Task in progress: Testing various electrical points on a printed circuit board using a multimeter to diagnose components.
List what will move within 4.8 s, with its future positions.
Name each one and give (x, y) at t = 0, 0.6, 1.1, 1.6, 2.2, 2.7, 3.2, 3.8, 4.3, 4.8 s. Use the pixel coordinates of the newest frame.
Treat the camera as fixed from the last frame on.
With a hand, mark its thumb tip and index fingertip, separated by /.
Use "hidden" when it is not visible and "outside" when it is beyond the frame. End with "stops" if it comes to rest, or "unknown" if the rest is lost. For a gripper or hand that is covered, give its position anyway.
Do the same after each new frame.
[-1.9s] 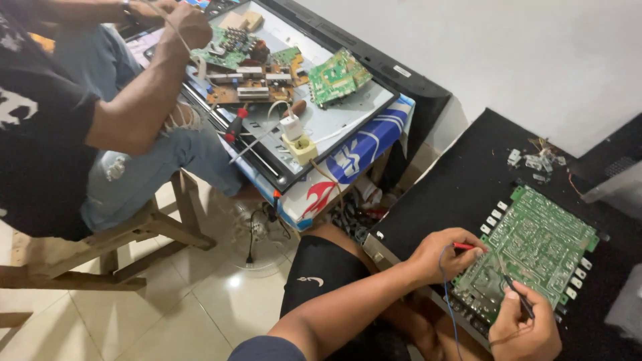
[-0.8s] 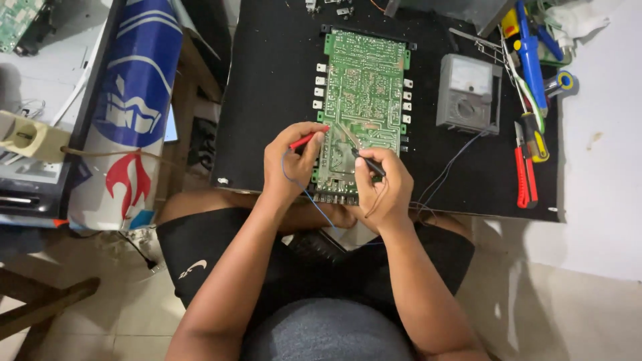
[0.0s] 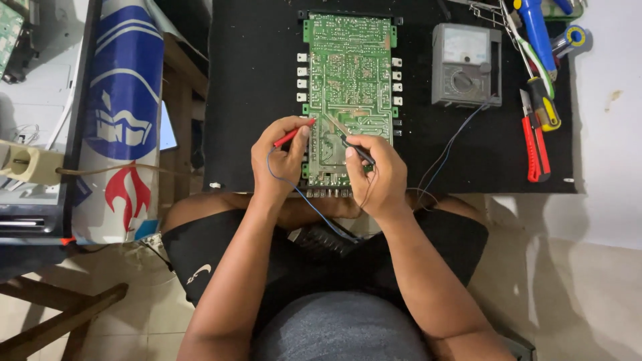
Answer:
black multimeter probe: (359, 150) (360, 152) (358, 150) (345, 148) (344, 146) (345, 147) (354, 149) (346, 144) (341, 143) (347, 139)
right hand: (346, 146)/(345, 141) (348, 146)/(345, 139) (347, 145)/(344, 140) (339, 148)/(334, 139) (338, 147)/(334, 139) (339, 146)/(333, 137) (347, 147)/(340, 136) (340, 146)/(334, 137) (339, 148)/(332, 138) (340, 137)/(336, 132)

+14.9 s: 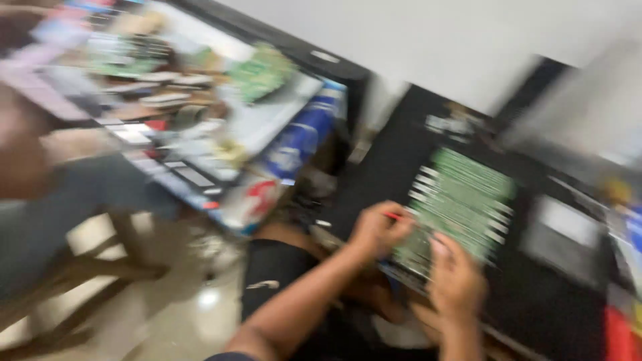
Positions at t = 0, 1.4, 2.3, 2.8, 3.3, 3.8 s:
left hand: (409, 223)/(409, 222) (411, 224)/(413, 222) (415, 222)/(414, 220) (421, 219)/(422, 215) stops

